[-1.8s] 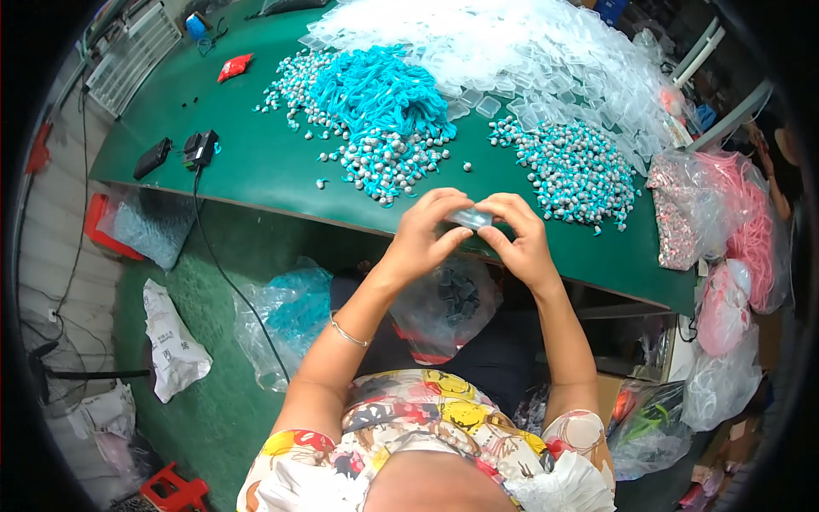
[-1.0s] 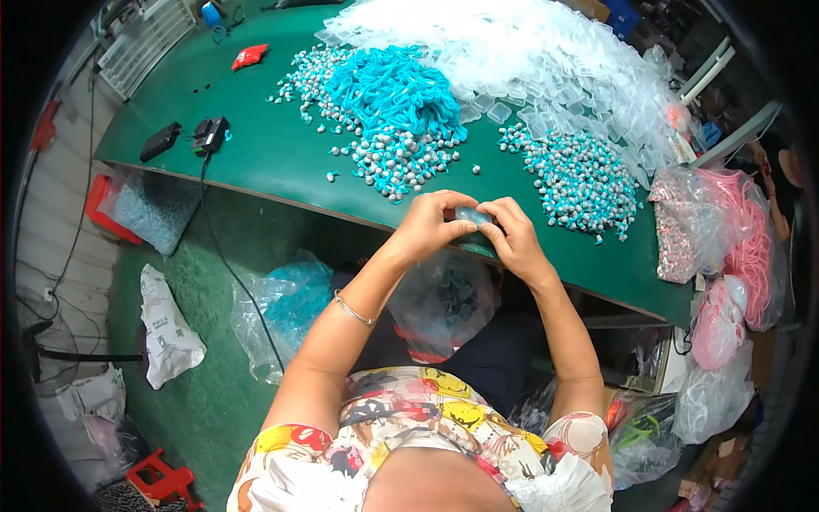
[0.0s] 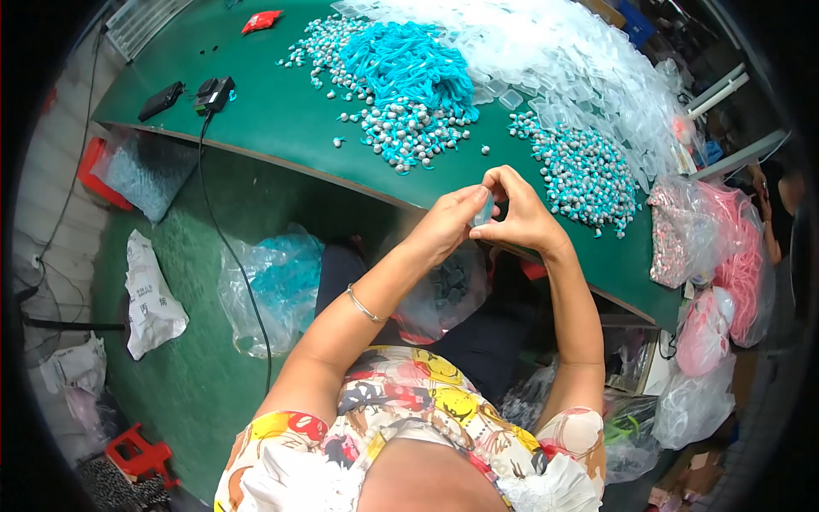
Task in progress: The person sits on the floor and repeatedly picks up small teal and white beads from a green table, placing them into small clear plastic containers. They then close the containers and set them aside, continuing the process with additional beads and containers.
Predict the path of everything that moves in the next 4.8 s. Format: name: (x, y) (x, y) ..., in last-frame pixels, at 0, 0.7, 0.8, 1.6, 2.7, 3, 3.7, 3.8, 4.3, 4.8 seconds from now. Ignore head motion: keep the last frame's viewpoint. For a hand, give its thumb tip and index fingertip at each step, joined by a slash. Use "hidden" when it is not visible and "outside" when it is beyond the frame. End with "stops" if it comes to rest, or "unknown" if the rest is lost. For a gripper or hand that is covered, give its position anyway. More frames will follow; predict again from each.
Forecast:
small clear plastic case: hidden hidden hidden hidden hidden hidden (544, 123) (542, 128) (498, 190) (493, 198)
left hand: (482, 188)/(497, 188) (471, 221)/(488, 174) (471, 220)/(488, 171) (485, 220)/(493, 169) (481, 217)/(482, 203) (472, 219)/(471, 207) (465, 303)/(472, 288) (487, 298)/(496, 284) (483, 159)/(482, 154) (487, 160)/(490, 153)
right hand: (473, 233)/(485, 189) (495, 224)/(486, 177) (495, 224)/(485, 178) (512, 227)/(508, 211) (491, 221)/(496, 206) (501, 199)/(498, 185) (535, 137)/(553, 107) (533, 144)/(548, 109) (500, 218)/(501, 161) (514, 202)/(514, 192)

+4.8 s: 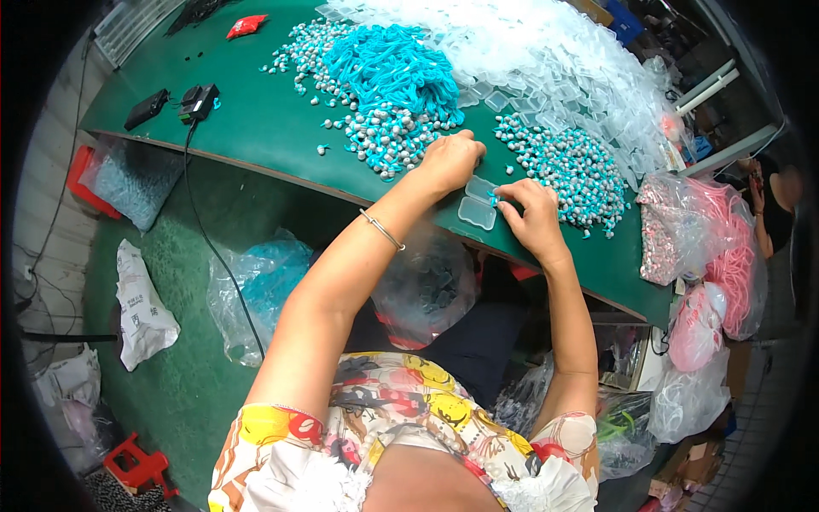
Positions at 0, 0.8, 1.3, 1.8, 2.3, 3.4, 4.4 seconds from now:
teal cord bundle: hidden hidden hidden hidden hidden (484, 134) (476, 208)
teal and white bead: (494, 200) (515, 190) (486, 214) (486, 219) (485, 217) (487, 215) hidden
left hand: (473, 164)/(476, 157) (453, 188)/(456, 181) (468, 209)/(471, 201) (468, 213)/(470, 194) (470, 226)/(472, 195) stops
right hand: (501, 206)/(500, 196) (520, 192)/(522, 189) (492, 220)/(492, 217) (495, 218)/(496, 211) (520, 190)/(521, 182) (487, 145)/(490, 139) (488, 192)/(490, 180)

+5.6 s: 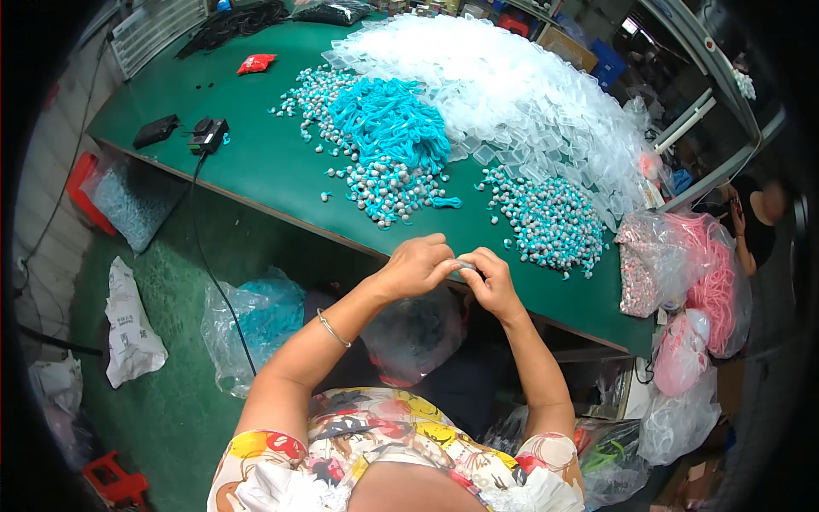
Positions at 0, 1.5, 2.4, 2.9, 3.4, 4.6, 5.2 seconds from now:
pile of clear plastic cases: (518, 96) (518, 96) (475, 95) (470, 79) (471, 74) (514, 111) (523, 128)
left hand: (457, 262)/(449, 260) (524, 257)/(525, 247) (527, 308)/(525, 303) (531, 299)/(528, 293) (548, 309)/(546, 307) (522, 287)/(518, 278) (416, 211)/(419, 205)
right hand: (462, 269)/(461, 260) (526, 239)/(512, 237) (498, 104)/(508, 92) (487, 136)/(494, 132) (361, 72)/(373, 61) (483, 93)/(492, 75) (461, 255)/(477, 242)

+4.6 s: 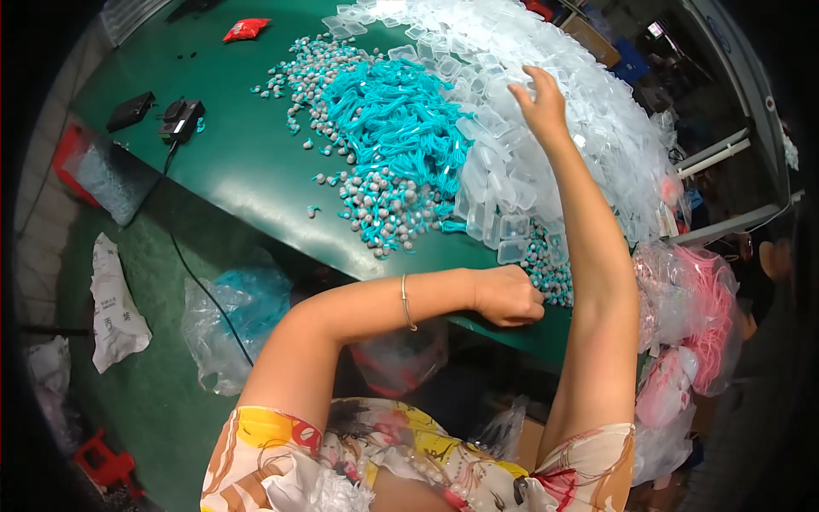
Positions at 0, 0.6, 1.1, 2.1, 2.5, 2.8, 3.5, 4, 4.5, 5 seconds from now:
small clear plastic case: hidden (468, 274) (459, 276) stops
teal cord bundle: (452, 227) (452, 227) (452, 227) (452, 227) (452, 227) (452, 227) (452, 227) (458, 242) (446, 296) (455, 295)
teal and white bead: hidden hidden hidden hidden (507, 279) (465, 294) stops
pile of clear plastic cases: (544, 115) (555, 145) stops
left hand: (526, 325)/(523, 314) (418, 232)/(422, 227) (428, 221)/(428, 223) (436, 234)/(444, 228) (438, 234)/(445, 229) (450, 291)/(446, 281) (454, 303)/(455, 277) (442, 309)/(448, 277) stops
right hand: (510, 88)/(524, 68) (465, 285)/(484, 272) (446, 297)/(473, 285) (517, 271)/(516, 264) (508, 280)/(511, 274) (469, 296)/(473, 289) (474, 265)/(475, 258) (468, 242)/(470, 236) (461, 294)/(460, 287) (471, 269)/(475, 255)

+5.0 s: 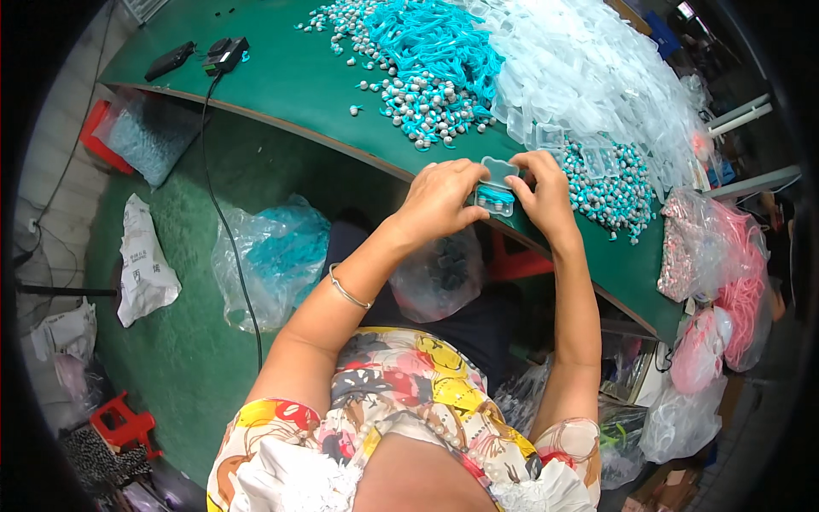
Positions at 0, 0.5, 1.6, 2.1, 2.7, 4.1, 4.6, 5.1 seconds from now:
small clear plastic case: (550, 140) (550, 140) (523, 185) (509, 189) stops
teal cord bundle: hidden hidden hidden hidden hidden (527, 127) (506, 193) (505, 197)
left hand: (482, 214)/(488, 174) (490, 207)/(488, 188) (446, 139)/(449, 133) (454, 159)/(456, 153) (500, 203)/(498, 195) (502, 216)/(501, 198) (501, 213)/(504, 180) (502, 217)/(500, 186)
right hand: (510, 178)/(513, 164) (500, 211)/(505, 191) (523, 200)/(533, 191) (561, 186)/(562, 179) (515, 209)/(521, 208) (530, 132)/(529, 124) (519, 193)/(523, 188) (520, 192)/(521, 189)

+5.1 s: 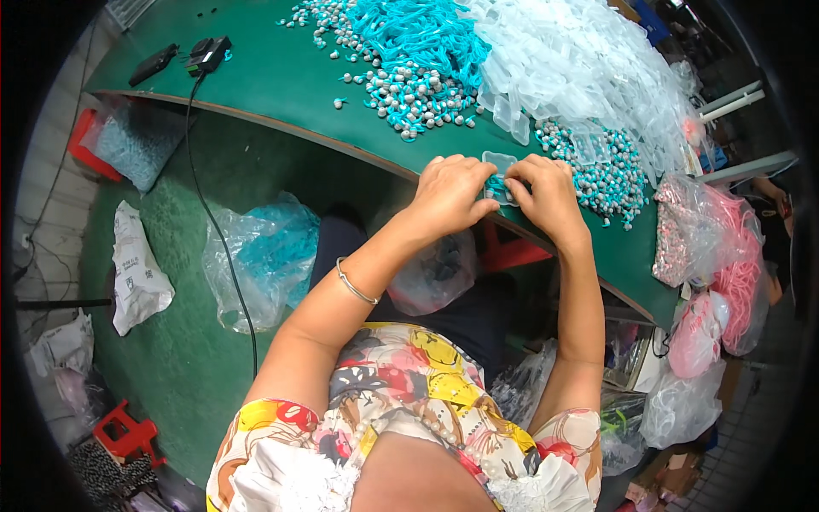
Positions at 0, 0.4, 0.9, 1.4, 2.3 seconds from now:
right hand: (511, 180)/(513, 178) (512, 167)/(514, 153) (517, 173)/(528, 165) (522, 183)/(529, 176) (505, 202)/(509, 187)

